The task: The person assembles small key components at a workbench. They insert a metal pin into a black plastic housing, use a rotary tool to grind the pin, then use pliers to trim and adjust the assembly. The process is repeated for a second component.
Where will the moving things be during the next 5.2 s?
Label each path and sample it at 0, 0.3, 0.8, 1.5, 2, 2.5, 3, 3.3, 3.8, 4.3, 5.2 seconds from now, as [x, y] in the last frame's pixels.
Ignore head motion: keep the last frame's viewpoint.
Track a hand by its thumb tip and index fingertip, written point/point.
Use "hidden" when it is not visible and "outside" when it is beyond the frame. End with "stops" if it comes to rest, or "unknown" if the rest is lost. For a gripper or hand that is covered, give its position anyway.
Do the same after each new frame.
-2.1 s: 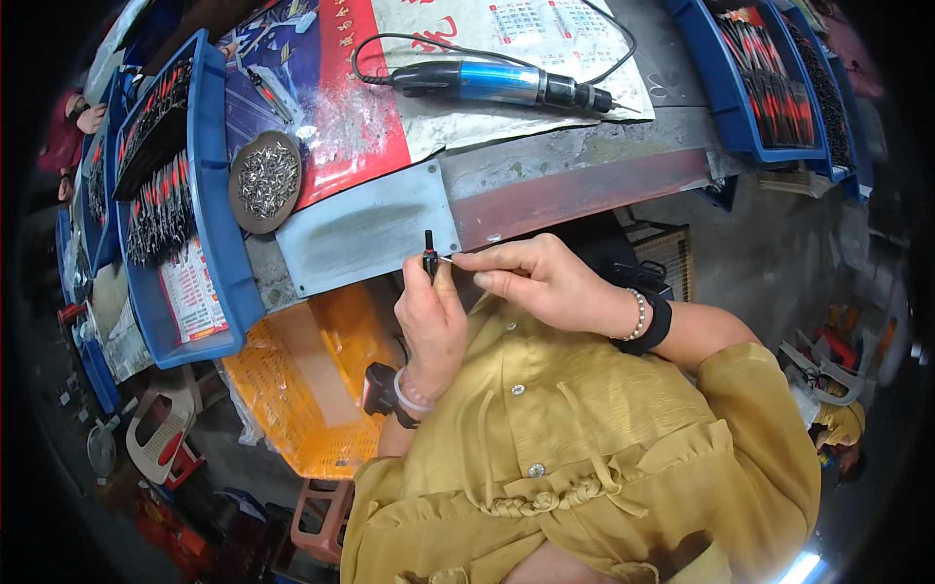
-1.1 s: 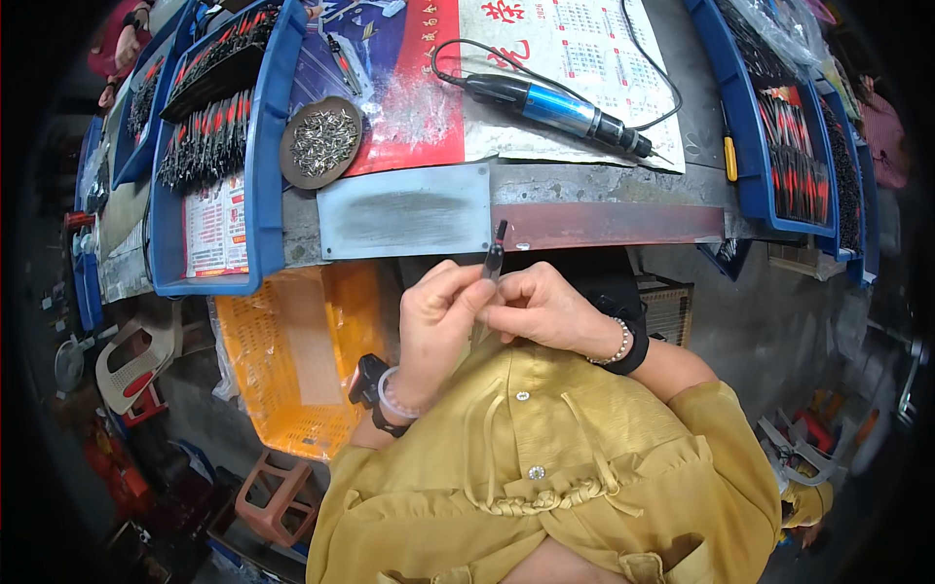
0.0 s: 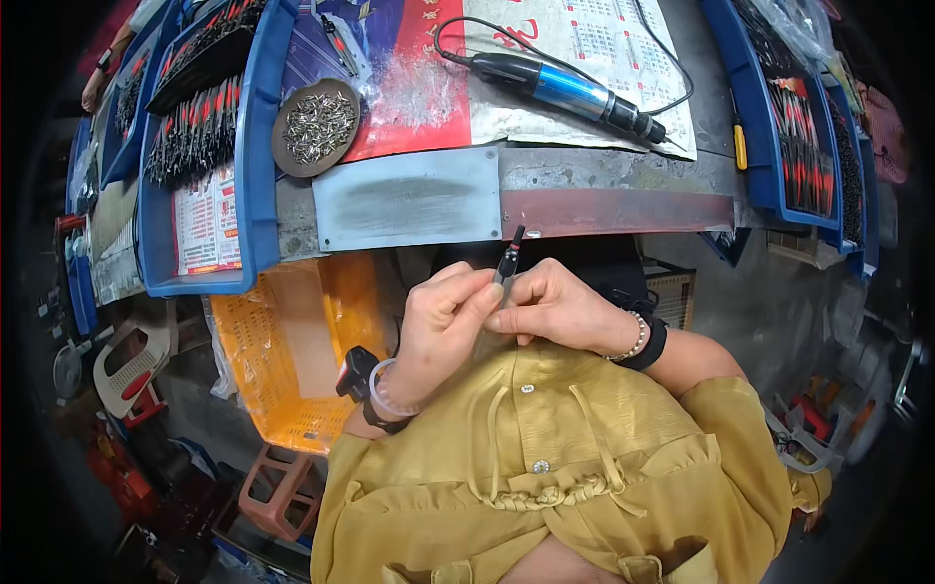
black and red drafting compass: [501, 282] [501, 284] [499, 284] [488, 271] [483, 284] [461, 277] [465, 264] [463, 273] [457, 276] [462, 273] [459, 269]
small yellow-handled screwdriver: [738, 137] [738, 137] [738, 137] [738, 137] [738, 137] [738, 137] [729, 114] [627, 267] [528, 284] [525, 286] [517, 283]
left hand: [495, 289]/[495, 279] [494, 293]/[494, 284] [491, 294]/[493, 286] [479, 276]/[483, 260] [476, 293]/[481, 274] [437, 277]/[480, 263] [460, 257]/[480, 255] [467, 265]/[489, 260] [468, 272]/[488, 267] [478, 274]/[490, 266] [470, 270]/[473, 264]
right hand: [490, 322]/[507, 335] [488, 325]/[516, 339] [490, 329]/[520, 342] [478, 305]/[493, 321] [476, 324]/[494, 340] [615, 197]/[611, 192] [727, 120]/[732, 104] [641, 232]/[628, 185] [556, 310]/[526, 274] stops

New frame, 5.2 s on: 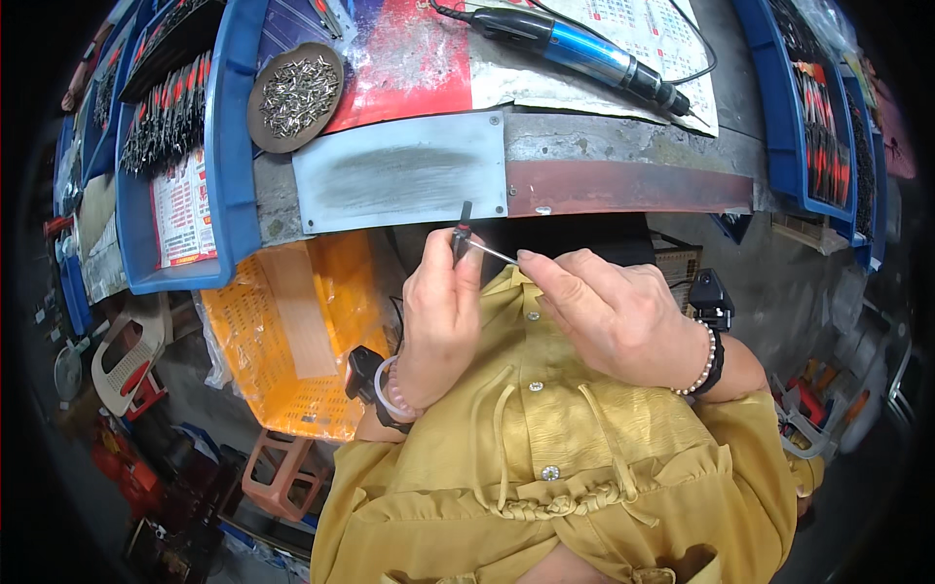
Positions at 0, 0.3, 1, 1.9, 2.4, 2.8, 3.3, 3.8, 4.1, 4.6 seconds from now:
black and red drafting compass: [459, 250] [451, 241] [452, 230] [440, 237] [447, 242] [445, 244] [448, 237] [455, 256] [497, 251] [519, 250]
small yellow-handled screwdriver: [526, 267] [532, 260] [531, 252] [521, 253] [521, 259] [531, 265] [530, 252] [709, 143] [744, 102] [752, 100]
left hand: [472, 251]/[474, 243] [462, 248]/[449, 224] [464, 235]/[448, 212] [459, 236]/[469, 239] [465, 241]/[456, 226] [462, 242]/[455, 231] [464, 230]/[459, 232] [462, 235]/[489, 232] [509, 252]/[530, 244] [516, 262]/[518, 251]
right hand: [567, 304]/[537, 259] [530, 268]/[515, 238] [516, 262]/[501, 239] [557, 286]/[524, 247] [547, 274]/[522, 240] [549, 293]/[505, 256] [517, 258]/[504, 239] [703, 168]/[698, 139] [741, 112]/[742, 94] [508, 297]/[529, 308]

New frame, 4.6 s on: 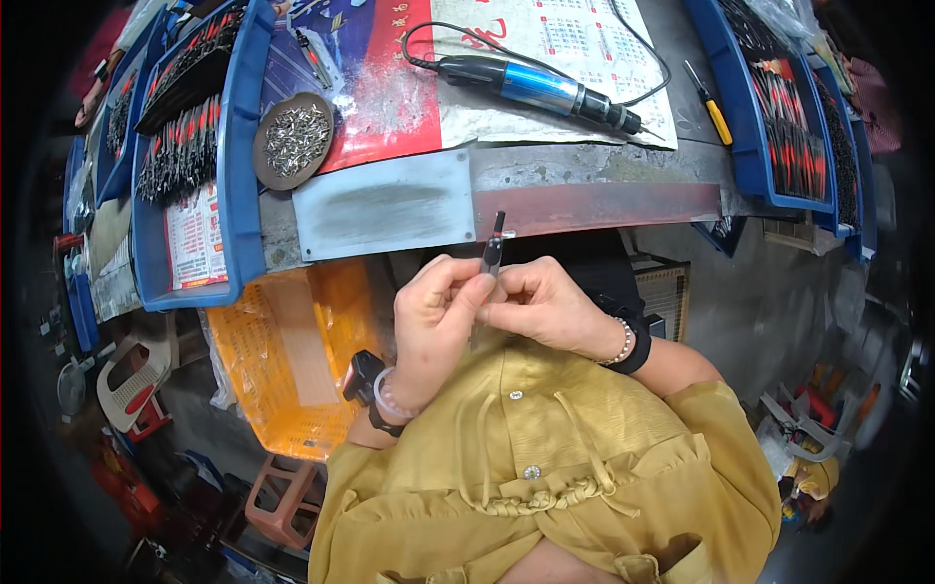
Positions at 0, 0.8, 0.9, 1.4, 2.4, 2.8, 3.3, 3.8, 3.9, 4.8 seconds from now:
black and red drafting compass: [488, 270] [492, 278] [491, 271] [485, 274] [485, 286] [472, 273] [468, 284] [471, 290] [470, 291] [439, 290]
left hand: [485, 280]/[487, 271] [484, 286]/[482, 272] [482, 281]/[480, 267] [476, 286]/[476, 272] [472, 296]/[475, 284] [465, 281]/[464, 261] [457, 291]/[458, 288] unknown
right hand: [479, 313]/[500, 322] [481, 319]/[505, 331] [478, 316]/[501, 327] [476, 320]/[504, 330] [477, 333]/[510, 338] [465, 305]/[486, 321] [461, 320]/[473, 333] [460, 327]/[482, 343] [461, 330]/[482, 344] [456, 307]/[460, 324]

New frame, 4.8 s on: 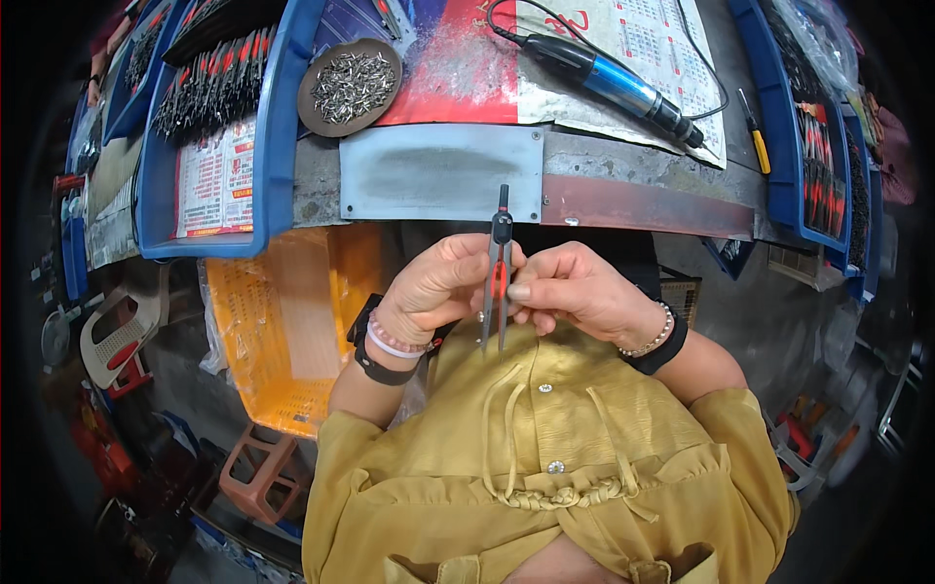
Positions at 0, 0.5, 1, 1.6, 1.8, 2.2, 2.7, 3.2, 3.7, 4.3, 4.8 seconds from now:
black and red drafting compass: [498, 269] [478, 288] [490, 294] [481, 298] [493, 309] [398, 328] [557, 313] [591, 265] [558, 236] [547, 258] [551, 260]
small yellow-handled screwdriver: [755, 136] [755, 136] [755, 136] [755, 136] [755, 136] [755, 136] [755, 136] [750, 125] [654, 285] [618, 295] [623, 296]
left hand: [479, 253]/[516, 259] [454, 279]/[493, 273] [490, 299]/[500, 293] [483, 301]/[503, 299] [486, 319]/[503, 309] [384, 308]/[404, 290] [561, 297]/[571, 280] [600, 266]/[606, 257] [571, 244]/[585, 237] [565, 265]/[573, 260] [568, 267]/[574, 262]
right hand: [516, 288]/[515, 307] [526, 301]/[523, 322] [510, 250]/[497, 239] [475, 280]/[477, 282] [504, 281]/[502, 273] [913, 266]/[904, 252] [703, 327]/[704, 316] [743, 137]/[755, 123] [659, 301]/[664, 261] [633, 319]/[637, 288] [637, 319]/[640, 285]

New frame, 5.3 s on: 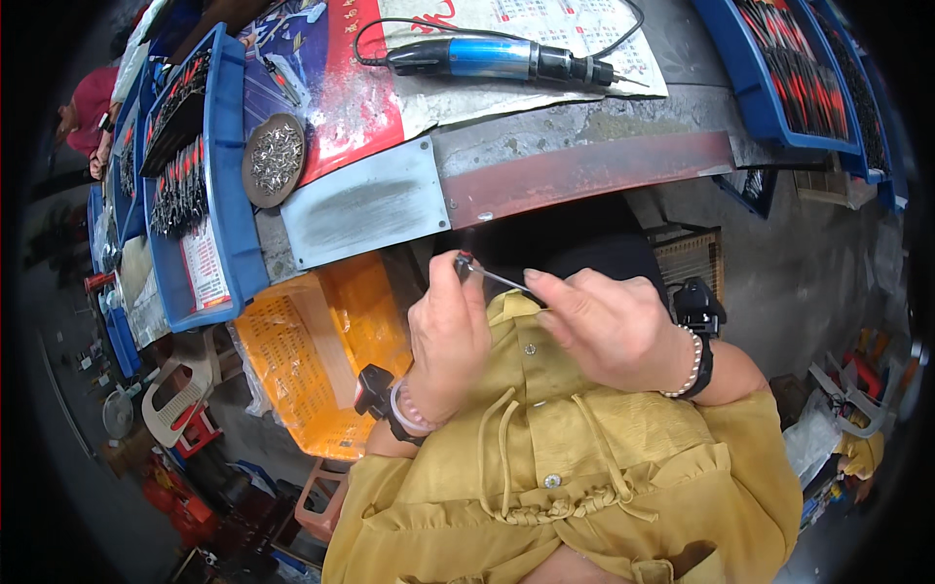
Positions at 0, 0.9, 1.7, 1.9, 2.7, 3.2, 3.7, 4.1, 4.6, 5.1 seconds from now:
black and red drafting compass: [463, 272] [451, 265] [441, 282] [445, 280] [439, 285] [437, 285] [436, 282] [437, 285] [441, 286] [444, 282]
small yellow-handled screwdriver: [535, 293] [524, 286] [511, 294] [525, 295] [510, 300] [508, 298] [503, 300] [504, 287] [511, 297] [553, 254]
left hand: [471, 270]/[462, 250] [459, 268]/[452, 257] [461, 281]/[465, 289] [462, 280]/[461, 284] [457, 283]/[467, 286] [455, 282]/[463, 285] [455, 283]/[454, 282] [451, 280]/[446, 282] [457, 282]/[453, 279] [458, 280]/[464, 271]
right hand: [551, 309]/[538, 270] [512, 295]/[495, 268] [535, 313]/[506, 287] [537, 308]/[514, 274] [532, 317]/[507, 283] [528, 317]/[504, 283] [527, 320]/[499, 288] [509, 287]/[492, 279] [501, 311]/[484, 286] [564, 259]/[543, 232]

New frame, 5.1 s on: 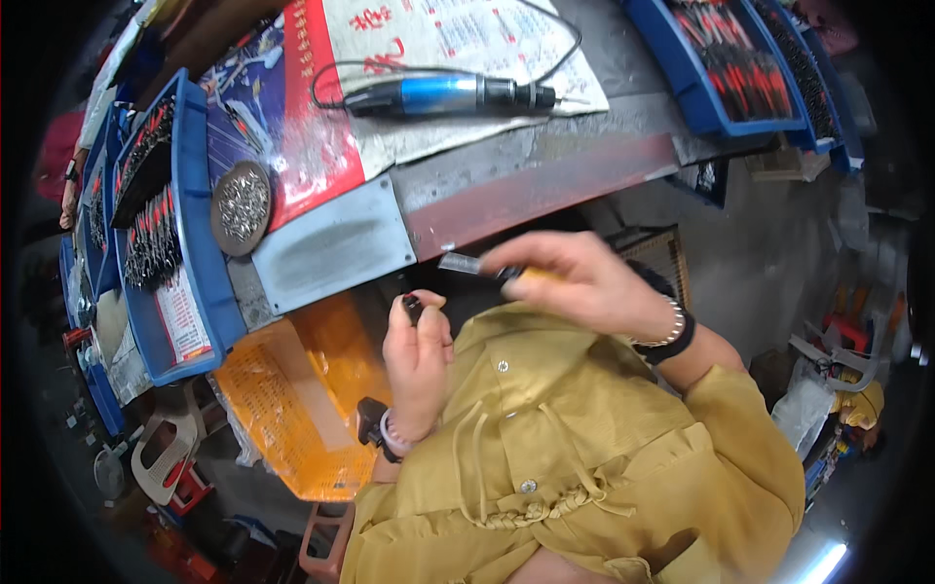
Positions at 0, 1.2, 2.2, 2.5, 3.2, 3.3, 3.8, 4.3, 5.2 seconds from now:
black and red drafting compass: [415, 312] [448, 309] [448, 334] [441, 320] [440, 331] [441, 332] [444, 342] [412, 339] [401, 370]
small yellow-handled screwdriver: [514, 273] [613, 51] stops
left hand: [428, 310]/[433, 300] [444, 324]/[448, 310] [441, 344]/[446, 335] [433, 330]/[440, 318] [432, 343]/[438, 333] [434, 345]/[440, 335] [434, 354]/[439, 348] [384, 338]/[426, 318] [403, 362]/[415, 357]
right hand: [525, 277]/[503, 254] [453, 350]/[481, 350] [450, 371]/[476, 380] [439, 358]/[458, 368] [441, 370]/[461, 380] [442, 370]/[463, 380] [449, 380]/[473, 388] [428, 348]/[437, 362] [371, 328]/[370, 324]

